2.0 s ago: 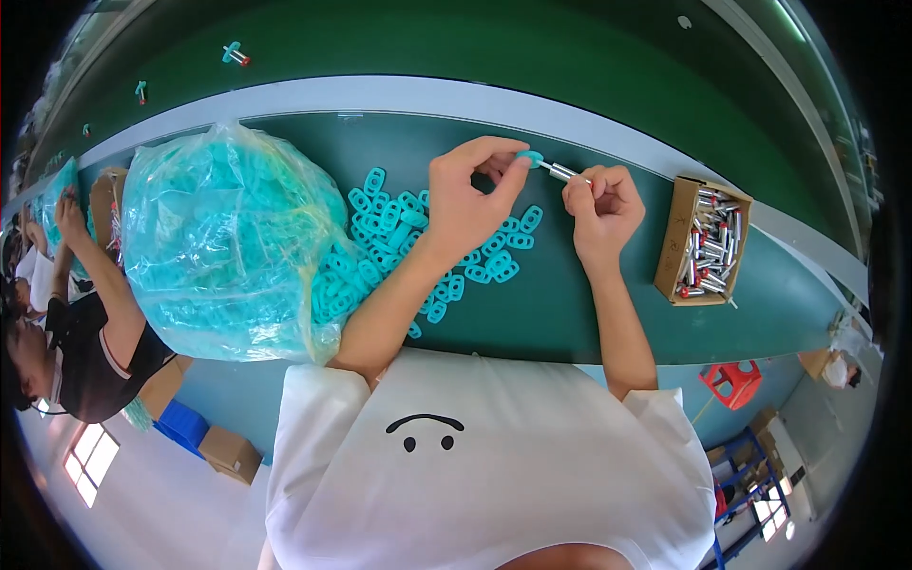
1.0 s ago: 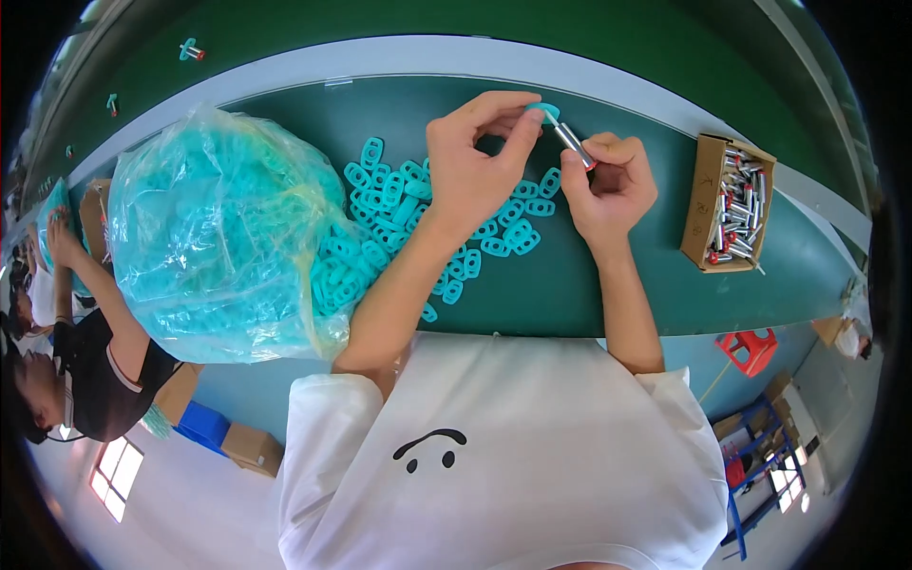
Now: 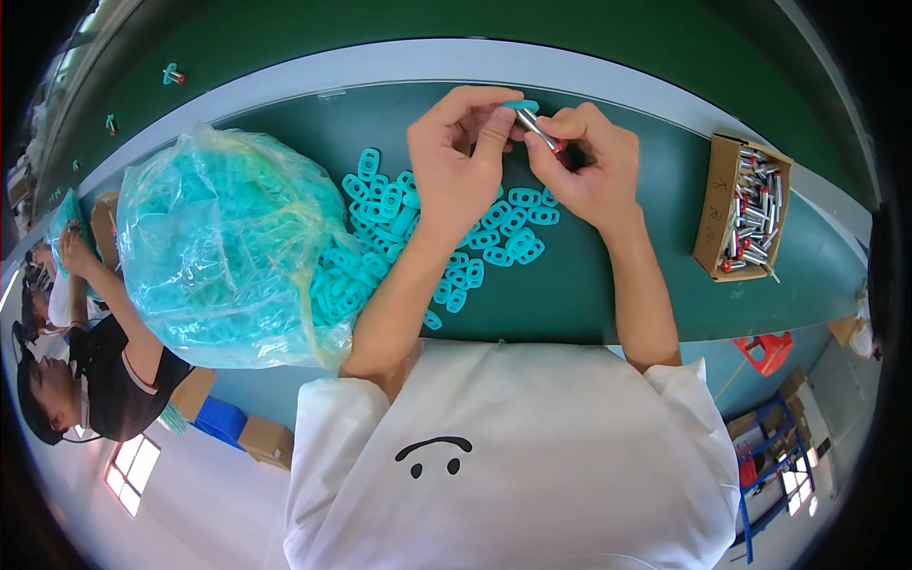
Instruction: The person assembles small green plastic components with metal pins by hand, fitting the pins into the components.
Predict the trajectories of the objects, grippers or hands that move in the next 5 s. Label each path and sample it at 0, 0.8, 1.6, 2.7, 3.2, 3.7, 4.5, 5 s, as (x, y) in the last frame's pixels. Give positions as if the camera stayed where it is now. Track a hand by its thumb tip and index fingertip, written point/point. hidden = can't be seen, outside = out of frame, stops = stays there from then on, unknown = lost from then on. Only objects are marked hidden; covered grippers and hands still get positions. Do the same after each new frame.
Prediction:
turquoise oval plastic component: (520, 107) (536, 94) (538, 100) (535, 106) stops
metal pin with red cap: (539, 130) (556, 109) (560, 111) (565, 116) stops
left hand: (511, 109)/(521, 95) (519, 108)/(527, 87) (527, 116)/(532, 89) (533, 126)/(538, 96) (534, 122)/(540, 97) (536, 124)/(544, 99) (533, 123)/(541, 97) (527, 121)/(537, 103)
right hand: (531, 138)/(545, 128) (540, 116)/(561, 97) (537, 117)/(556, 103) (548, 119)/(559, 110) (560, 112)/(564, 106) (559, 110)/(565, 105) (559, 111)/(564, 103) (552, 119)/(557, 106)

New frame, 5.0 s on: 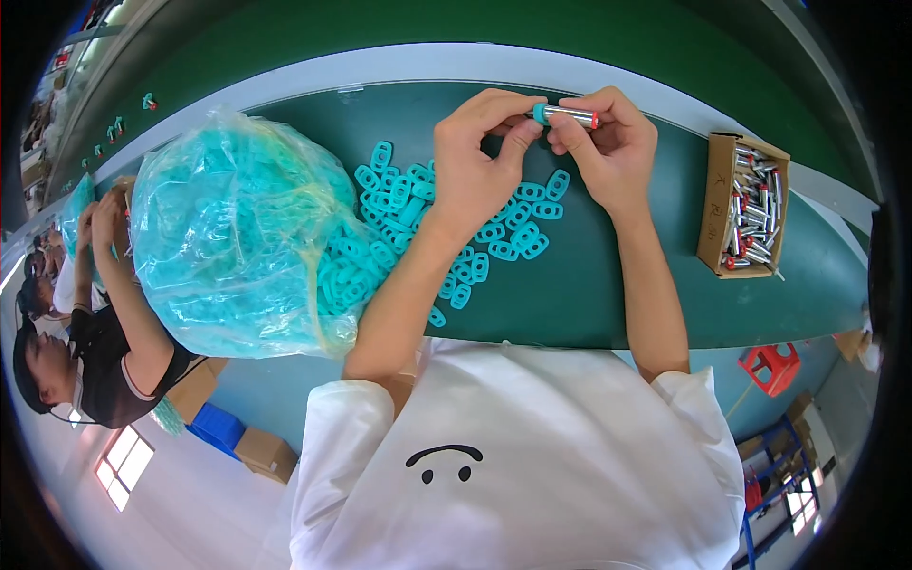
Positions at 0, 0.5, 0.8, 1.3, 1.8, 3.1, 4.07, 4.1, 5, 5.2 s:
turquoise oval plastic component: (540, 113) (534, 115) (542, 97) (541, 107) (542, 101) (527, 101) (550, 115) (551, 113) (520, 95) (529, 97)
metal pin with red cap: (570, 115) (564, 124) (564, 118) (559, 128) (561, 122) (543, 118) (561, 131) (562, 136) (545, 103) (544, 115)
left hand: (531, 121)/(540, 104) (529, 127)/(543, 103) (536, 117)/(544, 85) (536, 111)/(546, 97) (527, 111)/(538, 93) (525, 106)/(534, 93) (529, 117)/(532, 115) (529, 119)/(532, 116) (520, 109)/(520, 84) (517, 105)/(529, 88)
right hand: (555, 118)/(559, 106) (543, 131)/(553, 120) (541, 120)/(561, 99) (538, 134)/(562, 128) (542, 125)/(557, 114) (529, 126)/(545, 116) (542, 115)/(572, 137) (541, 116)/(572, 136) (549, 121)/(560, 88) (539, 133)/(549, 103)

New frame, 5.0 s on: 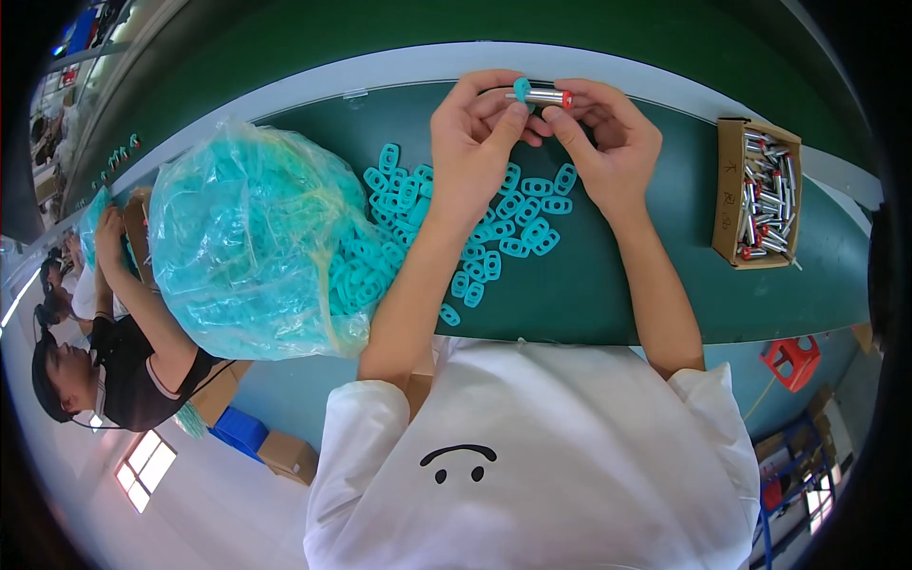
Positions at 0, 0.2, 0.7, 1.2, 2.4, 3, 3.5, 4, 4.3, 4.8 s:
metal pin with red cap: (547, 97) (547, 109) (553, 102) (554, 100) (556, 110) (558, 107) (549, 119) (552, 108) stops
left hand: (522, 104)/(521, 79) (519, 100)/(530, 82) (531, 103)/(540, 76) (528, 102)/(539, 75) (536, 118)/(535, 83) (533, 110)/(528, 79) (526, 108)/(530, 87) (525, 111)/(520, 82) (526, 110)/(525, 87) (528, 107)/(529, 87)
right hand: (552, 114)/(561, 81) (543, 127)/(550, 96) (545, 119)/(560, 92) (547, 116)/(549, 84) (543, 123)/(551, 99) (543, 118)/(555, 98) (542, 124)/(547, 108) (540, 124)/(558, 101) (544, 125)/(558, 110) (544, 121)/(556, 101)

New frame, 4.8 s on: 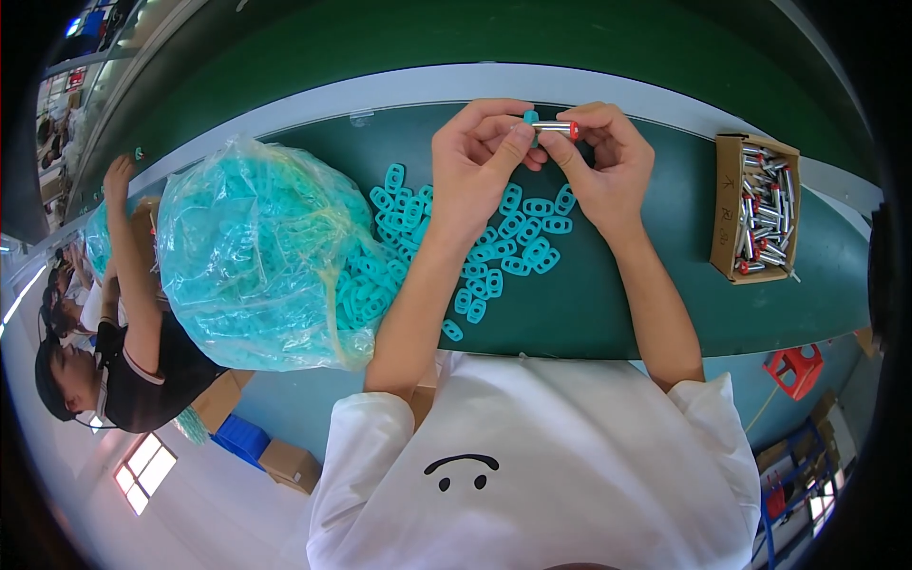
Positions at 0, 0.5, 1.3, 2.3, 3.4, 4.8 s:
turquoise oval plastic component: (530, 121) (528, 115) (528, 129) (522, 138) (397, 56) (397, 56)
metal pin with red cap: (556, 128) (551, 121) (545, 143) (537, 147) (406, 71) (406, 71)
turquoise oval plastic component: hidden hidden hidden hidden (525, 189) (544, 137)
left hand: (529, 128)/(530, 108) (528, 127)/(526, 102) (516, 128)/(534, 113) (509, 122)/(533, 117) (518, 191)/(520, 174) (537, 142)/(538, 122)
right hand: (545, 141)/(557, 121) (537, 137)/(555, 126) (531, 153)/(553, 136) (528, 157)/(542, 138) (756, 185)/(757, 171) (575, 158)/(583, 145)

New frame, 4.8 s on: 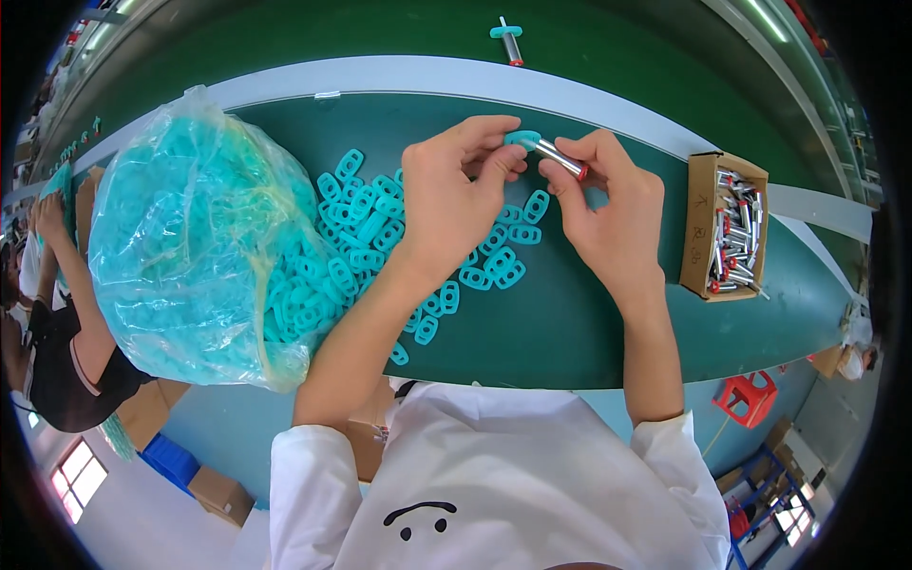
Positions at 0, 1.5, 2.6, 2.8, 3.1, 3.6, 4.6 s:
turquoise oval plastic component: (523, 138) (517, 128) (516, 126) (550, 63) (523, 14) stops
metal pin with red cap: (561, 158) (527, 146) (529, 142) (564, 78) (536, 28) stops
turquoise oval plastic component: hidden hidden hidden hidden hidden (510, 169) (493, 101)
left hand: (512, 147)/(516, 127) (503, 139)/(514, 120) (501, 138)/(511, 117) (492, 125)/(495, 100) (462, 210)/(466, 184) (495, 193)/(504, 177) (491, 126)/(485, 93)
right hand: (552, 164)/(562, 152) (523, 154)/(540, 148) (519, 142)/(546, 149) (557, 69)/(575, 75) (600, 96)/(613, 82) (719, 194)/(719, 167) (502, 137)/(514, 121)

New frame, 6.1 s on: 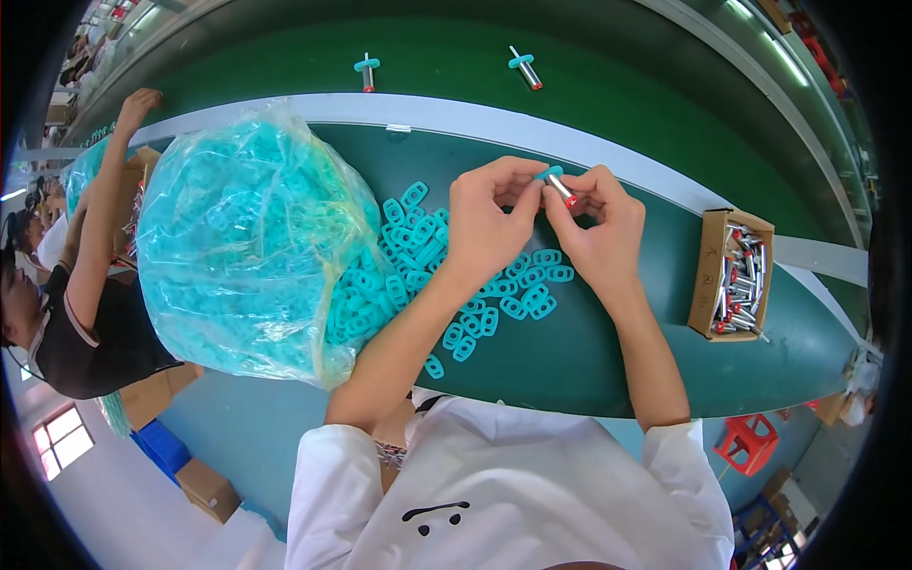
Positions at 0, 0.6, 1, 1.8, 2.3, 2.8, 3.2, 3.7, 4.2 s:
right hand: (549, 193)/(561, 186) (547, 193)/(565, 193) (554, 191)/(572, 201) (551, 191)/(571, 204) (547, 194)/(565, 191) (551, 197)/(554, 179) stops

